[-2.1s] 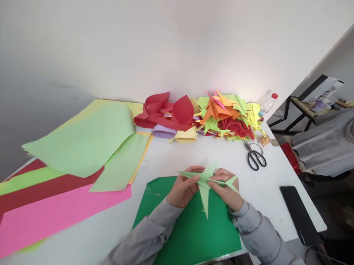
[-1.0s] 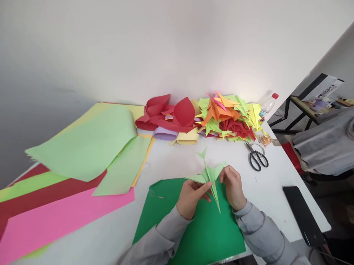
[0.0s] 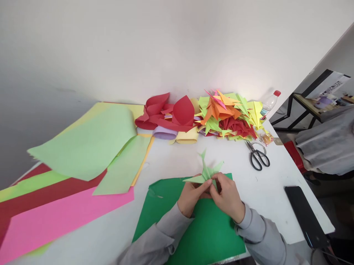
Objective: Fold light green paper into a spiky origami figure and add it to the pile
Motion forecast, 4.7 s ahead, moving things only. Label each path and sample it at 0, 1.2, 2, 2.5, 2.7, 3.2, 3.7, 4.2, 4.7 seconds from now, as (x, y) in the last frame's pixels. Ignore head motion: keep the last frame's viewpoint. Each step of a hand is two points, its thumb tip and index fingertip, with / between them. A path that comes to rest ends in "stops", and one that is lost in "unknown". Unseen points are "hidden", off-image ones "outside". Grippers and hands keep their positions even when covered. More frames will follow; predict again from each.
light green origami figure: (207, 174) (215, 168) (216, 169) (218, 172) (220, 176) (215, 183) stops
left hand: (213, 180)/(211, 182) (199, 172)/(199, 171) (197, 169)/(197, 168) (204, 174)/(203, 173) (204, 174)/(203, 174) (201, 178)/(200, 177) (201, 180)/(202, 179) (201, 174)/(196, 173) (203, 178)/(201, 179)
right hand: (213, 184)/(211, 182) (218, 174)/(218, 175) (225, 164)/(217, 168) (221, 165)/(211, 172) (218, 171)/(211, 171) (214, 177)/(212, 176) stops

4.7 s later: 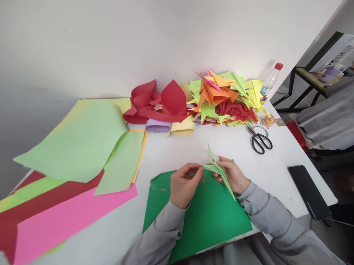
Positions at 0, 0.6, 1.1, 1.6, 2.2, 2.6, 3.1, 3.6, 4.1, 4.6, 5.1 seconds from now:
left hand: (204, 168)/(202, 169) (205, 171)/(208, 169) (208, 168)/(203, 168) (208, 170)/(203, 169) (209, 174)/(205, 175) (210, 179)/(205, 180) (210, 180)/(204, 183) (211, 181)/(204, 183) (210, 174)/(205, 177) (211, 174)/(205, 173) (210, 173)/(203, 173)

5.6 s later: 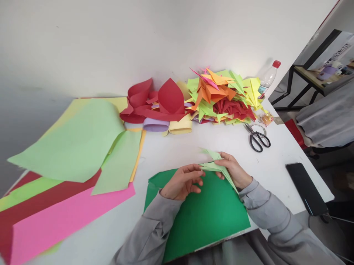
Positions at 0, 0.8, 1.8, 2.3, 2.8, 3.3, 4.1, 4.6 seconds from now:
left hand: (206, 173)/(202, 171) (208, 173)/(201, 175) (207, 173)/(201, 177) (206, 172)/(202, 174) (209, 175)/(202, 179) (209, 178)/(200, 184) (206, 181)/(199, 184) (208, 178)/(201, 183)

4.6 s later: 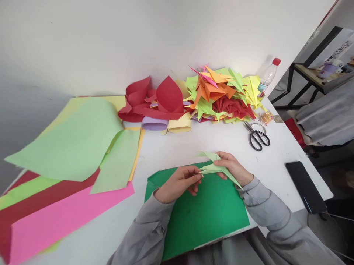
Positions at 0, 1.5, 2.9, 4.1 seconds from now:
left hand: (207, 176)/(201, 182) (205, 172)/(201, 173) (207, 175)/(202, 179) (207, 169)/(204, 171)

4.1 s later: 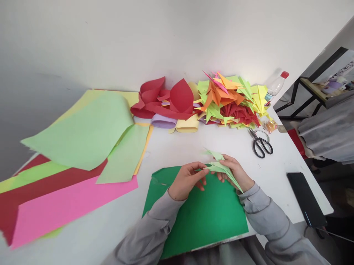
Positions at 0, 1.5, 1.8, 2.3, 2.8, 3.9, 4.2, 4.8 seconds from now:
light green origami figure: (220, 167) (221, 169) (222, 167) (221, 168) (221, 165) (216, 161) (217, 160) (210, 167)
left hand: (213, 171)/(208, 173) (212, 177)/(204, 178) (212, 174)/(206, 176) (213, 172)/(206, 173) (212, 172)/(206, 173) (216, 171)/(214, 172) (209, 166)/(208, 166) (204, 164)/(200, 162)
right hand: (218, 160)/(215, 160) (219, 162)/(212, 162) (221, 159)/(213, 157) (220, 160)/(212, 158) (222, 158)/(216, 153) (221, 159)/(215, 151) (222, 162)/(217, 154) (214, 169)/(213, 167)

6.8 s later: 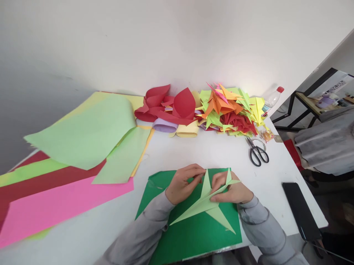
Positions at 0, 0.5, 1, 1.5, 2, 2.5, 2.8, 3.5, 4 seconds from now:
light green origami figure: (207, 202) (208, 201) (208, 194) (219, 164) stops
left hand: (202, 174)/(209, 175) (202, 175)/(208, 172) (198, 169)/(205, 166) (212, 190)/(218, 190) (212, 189)/(217, 192) (212, 187)/(211, 196) (213, 187)/(211, 194) (214, 188)/(213, 194) (214, 190)/(211, 199)
right hand: (209, 202)/(209, 200) (209, 200)/(210, 199) (210, 193)/(210, 190) (222, 164)/(220, 165) stops

